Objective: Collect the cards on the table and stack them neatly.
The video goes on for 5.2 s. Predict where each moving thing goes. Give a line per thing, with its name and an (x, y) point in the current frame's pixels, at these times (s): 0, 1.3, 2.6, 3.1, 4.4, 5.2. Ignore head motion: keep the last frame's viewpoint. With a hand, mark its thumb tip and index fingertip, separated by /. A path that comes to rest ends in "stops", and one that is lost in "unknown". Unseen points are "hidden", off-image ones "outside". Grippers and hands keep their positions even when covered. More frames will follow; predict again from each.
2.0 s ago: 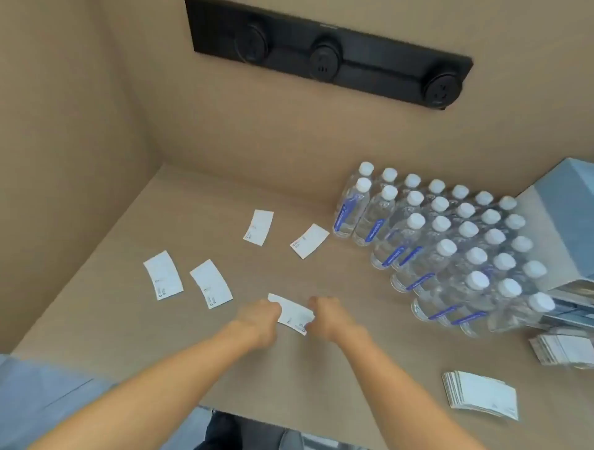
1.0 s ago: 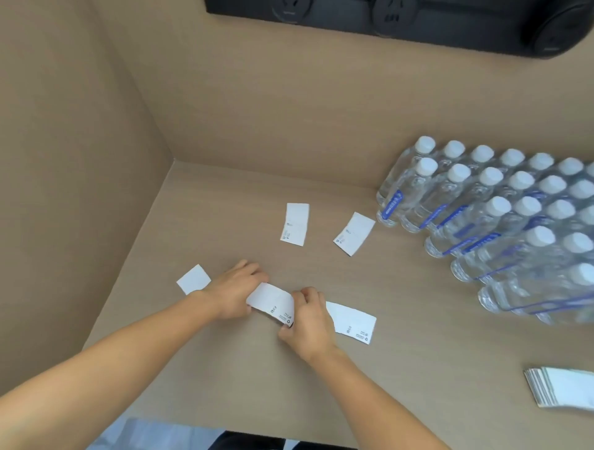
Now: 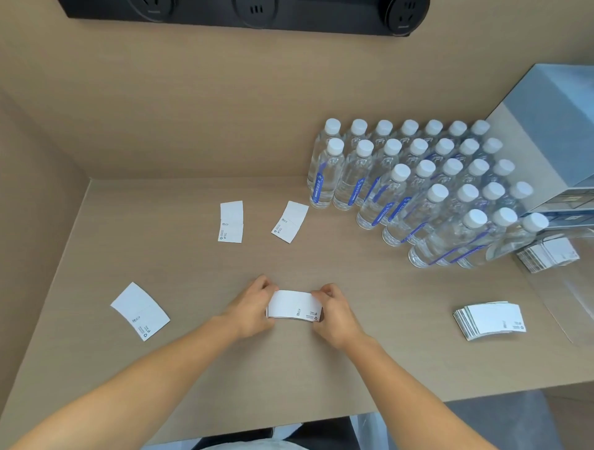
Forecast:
small stack of white cards: (294, 306) (292, 306) (286, 296) (286, 296) (297, 309) (295, 307)
white card: (291, 222) (291, 222) (288, 221) (288, 229) (297, 307) hidden
left hand: (271, 313)/(275, 295) (268, 315)/(263, 295) (284, 209)/(308, 213) (275, 219)/(284, 211) (274, 317)/(276, 290) (269, 320)/(275, 303)
right hand: (320, 318)/(314, 305) (320, 310)/(319, 296) (268, 228)/(295, 230) (284, 245)/(301, 230) (323, 320)/(318, 300) (317, 305)/(316, 301)

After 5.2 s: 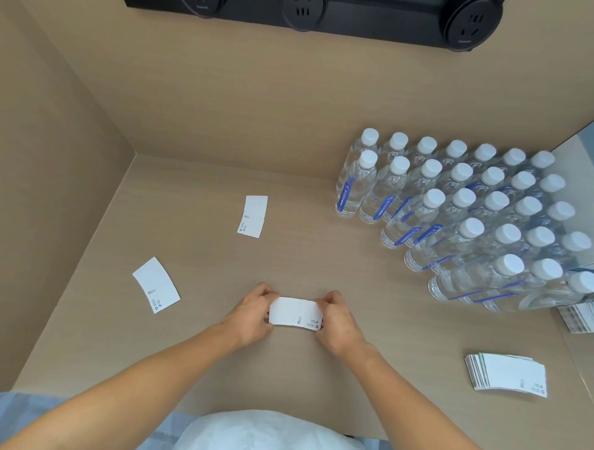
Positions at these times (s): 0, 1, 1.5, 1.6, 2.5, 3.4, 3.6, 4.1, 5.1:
small stack of white cards: (296, 314) (298, 308) (298, 308) (298, 308) (298, 308) (295, 313) (296, 312) (286, 310) (310, 312)
white card: (253, 215) (247, 208) (247, 211) (248, 212) (285, 286) hidden hidden hidden hidden
left hand: (269, 319)/(279, 304) (236, 204)/(250, 194) (242, 200)/(266, 200) (240, 204)/(255, 203) (263, 295)/(261, 276) (269, 320)/(271, 306) (268, 322)/(273, 309) (231, 322)/(235, 296) (120, 282)/(151, 267)
right hand: (320, 316)/(319, 311) (257, 229)/(272, 223) (235, 228)/(257, 226) (240, 229)/(259, 226) (304, 301)/(305, 269) (329, 331)/(316, 325) (330, 330)/(315, 321) (297, 315)/(296, 285) (152, 309)/(170, 295)

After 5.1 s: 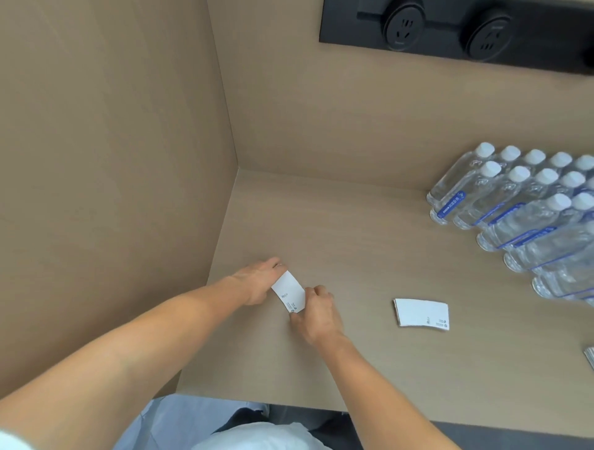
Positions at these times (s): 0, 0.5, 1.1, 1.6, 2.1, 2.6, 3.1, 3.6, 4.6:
small stack of white cards: (422, 314) (422, 314) (422, 314) (408, 308) (405, 306) (402, 301) (399, 305) (402, 312) (400, 321)
white card: (290, 291) (289, 298) (365, 304) (429, 311) hidden hidden hidden hidden hidden
left hand: (258, 286)/(280, 272) (269, 296)/(272, 283) (354, 315)/(343, 295) (419, 326)/(406, 308) (398, 308)/(398, 293) (408, 308)/(400, 294) (411, 319)/(406, 305) (417, 330)/(407, 307) (409, 339)/(402, 315)
right hand: (297, 310)/(306, 297) (302, 316)/(308, 300) (387, 318)/(383, 288) (452, 325)/(444, 304) (457, 304)/(448, 294) (439, 306)/(438, 299) (445, 312)/(427, 286) (448, 320)/(429, 300) (447, 341)/(432, 312)

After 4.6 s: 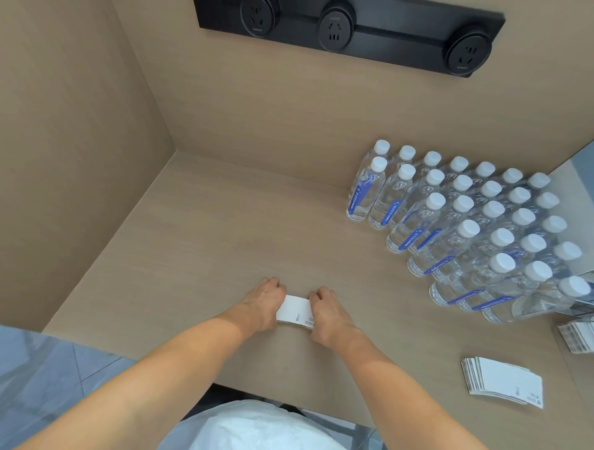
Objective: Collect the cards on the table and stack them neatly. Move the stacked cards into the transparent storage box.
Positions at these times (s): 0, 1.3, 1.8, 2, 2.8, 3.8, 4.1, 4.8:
small stack of white cards: (295, 311) (303, 303) (348, 337) (404, 357) (537, 389) (520, 380) (516, 379) (504, 380)
left hand: (276, 321)/(279, 298) (273, 244)/(274, 288) (329, 263)/(316, 306) (388, 281)/(365, 322) (503, 325)/(479, 363) (484, 328)/(473, 357) (503, 335)/(463, 347) (481, 383)/(479, 362)
right hand: (315, 328)/(312, 300) (334, 279)/(333, 295) (388, 314)/(392, 329) (453, 339)/(450, 350) (574, 364)/(568, 370) (545, 359)/(534, 375) (551, 351)/(529, 358) (532, 393)/(519, 371)

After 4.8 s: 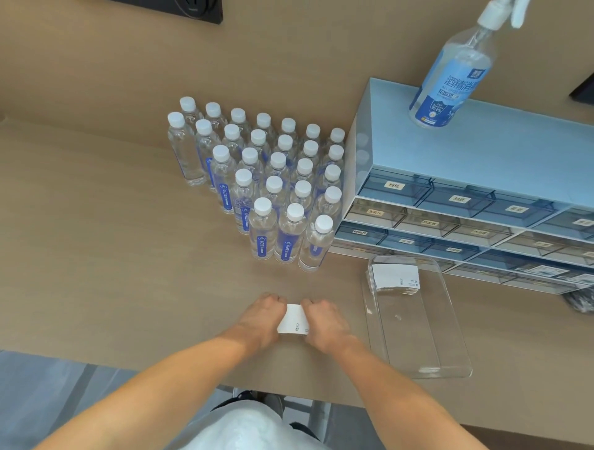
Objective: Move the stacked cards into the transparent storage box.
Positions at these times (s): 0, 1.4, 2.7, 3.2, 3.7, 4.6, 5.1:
small stack of white cards: (293, 319) (283, 327) (289, 329) (289, 330) (289, 331) (462, 304) (437, 297)
left hand: (273, 324)/(279, 306) (264, 285)/(278, 320) (269, 336)/(272, 318) (262, 331)/(271, 318) (266, 331)/(274, 316) (433, 317)/(434, 292) (416, 314)/(412, 284)
right hand: (313, 328)/(308, 311) (299, 296)/(297, 314) (306, 347)/(303, 315) (313, 338)/(305, 320) (317, 341)/(309, 320) (475, 323)/(476, 304) (459, 311)/(453, 293)

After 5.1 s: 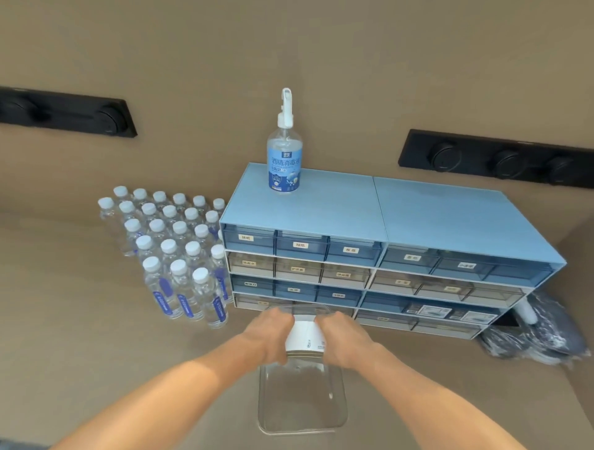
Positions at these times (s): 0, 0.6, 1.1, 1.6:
small stack of white cards: (305, 338) (299, 360) (296, 369) (295, 370)
left hand: (282, 357)/(285, 327) (275, 379)/(278, 356) (267, 373)/(276, 360) (266, 372)/(276, 354)
right hand: (327, 351)/(323, 334) (325, 370)/(317, 351) (320, 373)/(311, 355) (317, 375)/(308, 349)

